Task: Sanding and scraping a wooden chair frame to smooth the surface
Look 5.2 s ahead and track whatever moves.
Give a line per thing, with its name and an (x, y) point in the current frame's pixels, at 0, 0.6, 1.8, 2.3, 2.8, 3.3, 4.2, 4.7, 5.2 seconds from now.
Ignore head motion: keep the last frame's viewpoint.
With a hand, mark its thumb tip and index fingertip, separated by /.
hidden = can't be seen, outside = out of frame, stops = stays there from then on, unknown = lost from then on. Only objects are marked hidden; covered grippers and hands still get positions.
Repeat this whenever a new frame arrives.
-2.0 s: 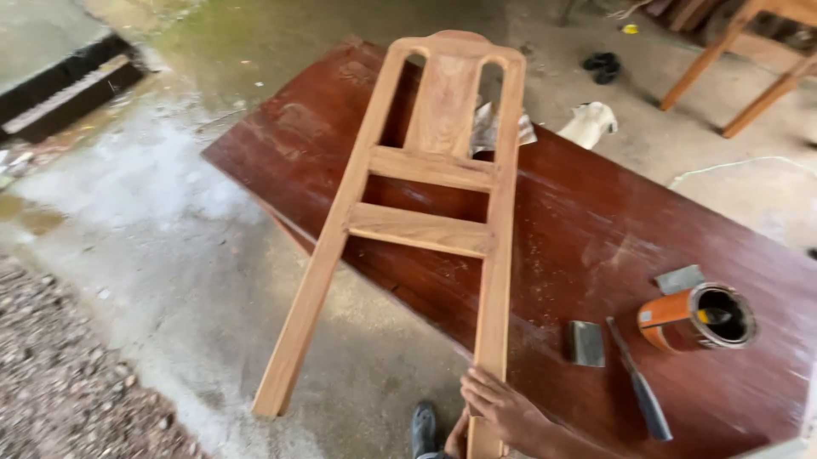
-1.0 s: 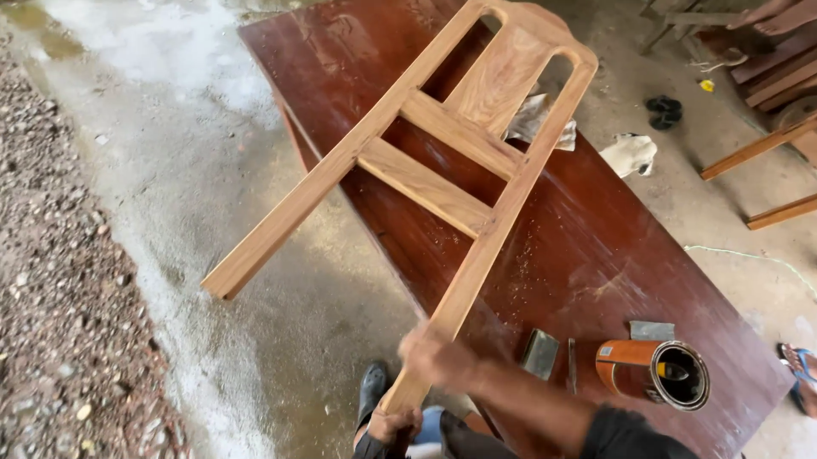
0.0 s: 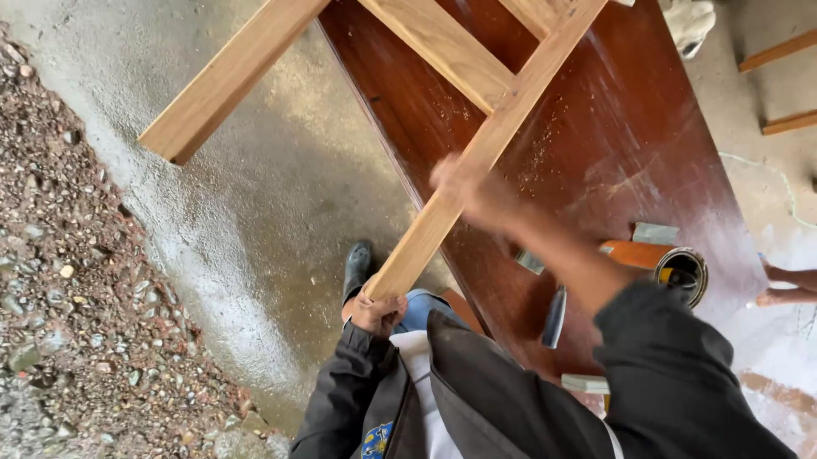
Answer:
wooden chair back frame: (437, 48) (468, 168) (475, 78) (458, 57) (448, 27) (433, 35) (479, 34) (450, 24) (446, 10)
left hand: (407, 301)/(393, 282) (328, 283)/(379, 270) (327, 269)/(391, 265) (369, 269)/(385, 267) (407, 240)/(411, 248) (403, 248)/(406, 246) (447, 243)/(428, 239) (506, 114)/(535, 65) (502, 111)/(538, 68)
right hand: (441, 191)/(437, 181) (366, 313)/(352, 299) (400, 255)/(386, 243) (392, 289)/(376, 272) (487, 189)/(506, 161) (425, 268)/(446, 248) (461, 283)/(487, 261) (529, 135)/(549, 124) (547, 92)/(571, 78)

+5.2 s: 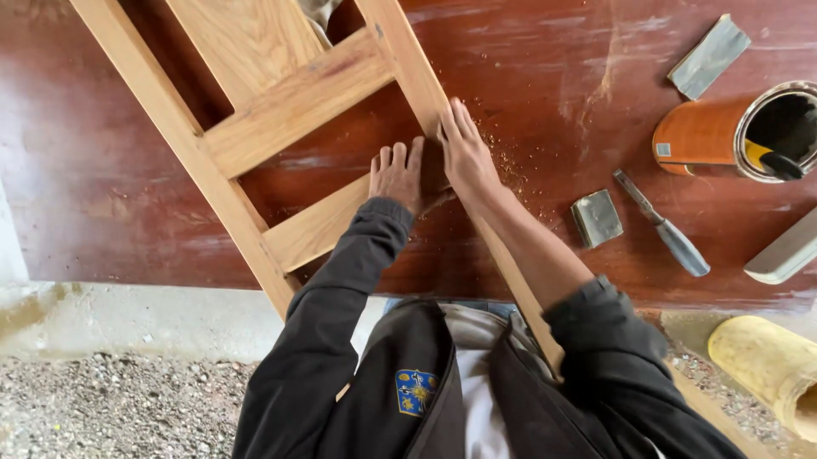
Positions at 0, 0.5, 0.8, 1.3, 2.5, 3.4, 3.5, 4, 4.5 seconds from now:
wooden chair back frame: (325, 219) (326, 223) (339, 218) (328, 224) (335, 217) (345, 226) (342, 229) (355, 229) (382, 212)
chisel with blue-grey handle: (661, 223) (661, 223) (661, 223) (661, 223) (661, 223) (661, 223) (661, 223) (661, 223) (640, 207)
small brown sandpaper piece: hidden hidden hidden hidden (358, 242) (457, 242) (470, 242) (540, 243) (562, 218)
left hand: (438, 199)/(419, 140) (444, 201)/(419, 141) (445, 194)/(420, 140) (444, 196)/(418, 138) (309, 299)/(267, 296) (382, 445)/(342, 419) (376, 439)/(338, 417) (407, 412)/(375, 397) (383, 342)/(366, 351)
right hand: (447, 151)/(449, 118) (465, 173)/(463, 140) (558, 353)/(562, 321) (511, 311)/(514, 284) (361, 247)/(335, 234) (355, 295)/(334, 285) (371, 323)/(348, 312) (538, 250)/(535, 230) (648, 260)/(644, 230)

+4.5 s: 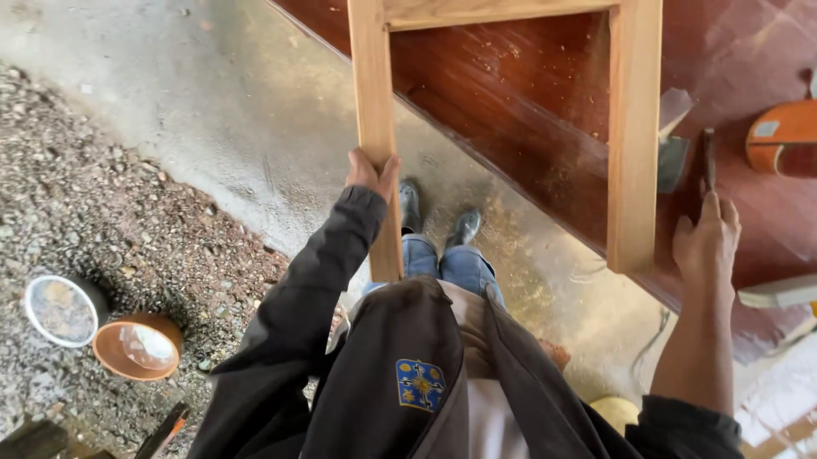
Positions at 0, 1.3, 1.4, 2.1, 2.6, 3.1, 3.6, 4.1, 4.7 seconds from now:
wooden chair back frame: (500, 9) outside outside (527, 1) outside stops
chisel with blue-grey handle: (709, 179) (501, 228) (501, 226) (488, 208) (449, 166) (446, 146) (443, 133) (443, 125) (440, 117)
left hand: (397, 157)/(369, 162) (401, 64)/(377, 78) (402, 64)/(378, 78) (432, 109)/(390, 97) (412, 79)/(384, 63) (440, 90)/(383, 55) (437, 71)/(379, 45) (433, 69)/(380, 49) (425, 57)/(376, 51)
right hand: (690, 222)/(709, 191) (501, 248)/(493, 247) (498, 244)/(490, 240) (496, 228)/(497, 207) (463, 187)/(458, 166) (459, 167)/(452, 144) (451, 150)/(449, 123) (454, 138)/(450, 111) (451, 129)/(446, 103)

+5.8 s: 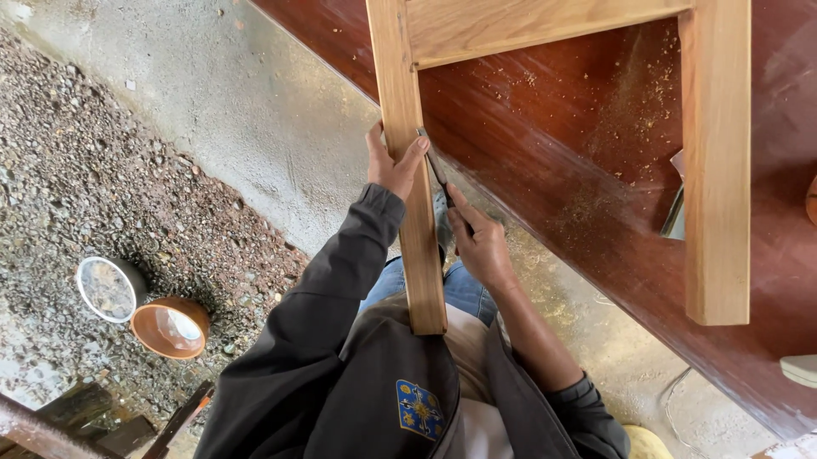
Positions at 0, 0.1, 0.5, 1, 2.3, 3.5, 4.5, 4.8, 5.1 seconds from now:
wooden chair back frame: (546, 19) (546, 19) (543, 22) (456, 59) (402, 130) (411, 195) (524, 31) (542, 12) (540, 6)
chisel with blue-grey handle: (443, 186) (441, 181) (436, 160) (447, 228) (451, 276) (500, 293) (599, 193) stops
small brown sandpaper piece: (678, 162) (678, 162) (678, 162) (678, 162) (678, 162) (678, 162) (732, 145) (749, 139) (755, 126)
left hand: (429, 132)/(386, 116) (424, 128)/(386, 118) (420, 116)/(385, 122) (435, 183)/(397, 172) (433, 231)/(400, 221) (445, 309)/(400, 267) (427, 176)/(390, 175) (425, 136)/(388, 139) (423, 162)/(387, 157)
right hand: (453, 216)/(449, 191) (450, 209)/(447, 183) (442, 187)/(440, 157) (448, 258)/(445, 230) (455, 312)/(453, 283) (503, 333)/(507, 307) (783, 162)/(791, 160) (766, 153)/(764, 129) (754, 142)/(755, 124)

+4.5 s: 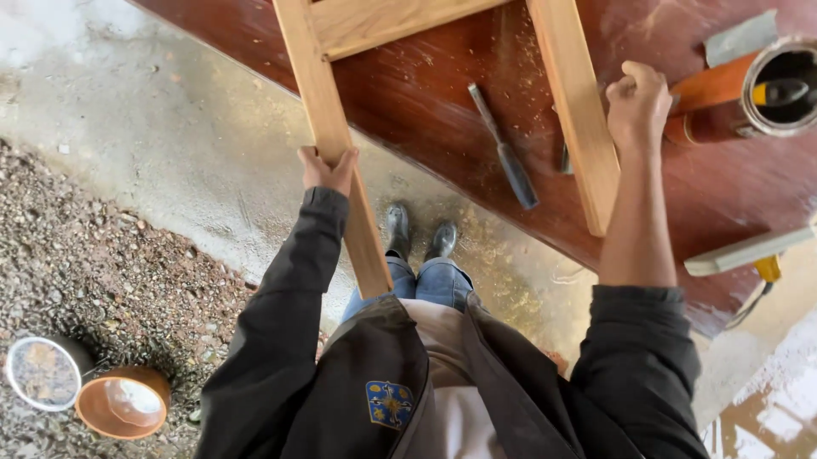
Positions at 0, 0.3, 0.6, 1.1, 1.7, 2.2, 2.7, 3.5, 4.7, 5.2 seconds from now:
wooden chair back frame: (408, 15) (421, 0) outside outside (412, 2) outside outside outside (387, 26) (378, 22)
small brown sandpaper piece: (595, 91) (607, 86) (611, 77) (452, 96) (355, 151) (324, 71) (333, 71) (345, 71) hidden hidden
left hand: (354, 151)/(322, 156) (346, 117)/(315, 127) (349, 140)/(318, 144) (375, 175)/(352, 177) (320, 80)/(304, 61) (337, 20)/(324, 10) (340, 16)/outside (350, 10)/(323, 7) outside/(338, 21) (381, 43)/outside
right hand: (624, 89)/(627, 84) (620, 93)/(615, 75) (613, 89)/(610, 76) (459, 107)/(462, 106) (349, 167)/(357, 140) (320, 106)/(326, 72) (340, 108)/(345, 83) (326, 87)/(347, 76) (342, 132)/(354, 104) (354, 191)/(366, 161)

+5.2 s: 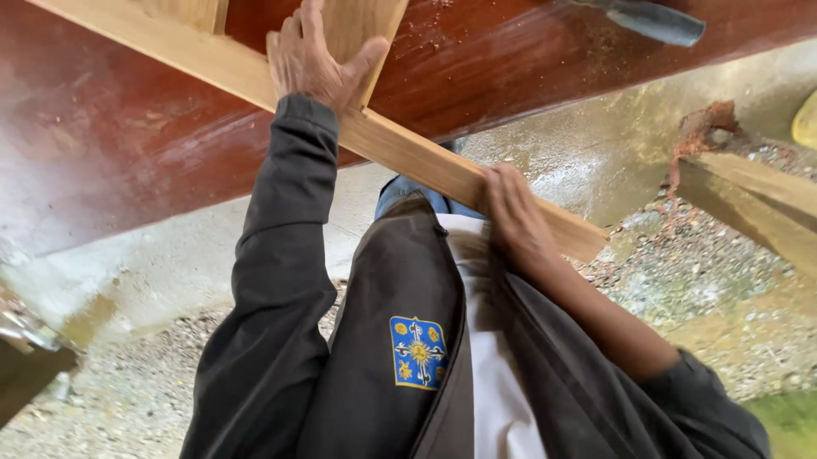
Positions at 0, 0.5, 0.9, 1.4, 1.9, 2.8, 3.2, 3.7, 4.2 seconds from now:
wooden chair back frame: (357, 28) (362, 31) (365, 29) (362, 24) (362, 31) (367, 12) (363, 31) (365, 24) (366, 21)
left hand: (381, 47)/(318, 9) (391, 51)/outside (391, 49)/outside (390, 50)/outside (392, 53)/outside (395, 54)/outside (395, 52)/outside (394, 49)/outside (395, 50)/outside
right hand: (491, 211)/(481, 178) (574, 242)/(568, 211) (555, 252)/(559, 217) (574, 251)/(580, 222) (437, 186)/(427, 149) (389, 146)/(375, 111) (569, 245)/(561, 212) (590, 254)/(587, 222) (584, 243)/(586, 212)

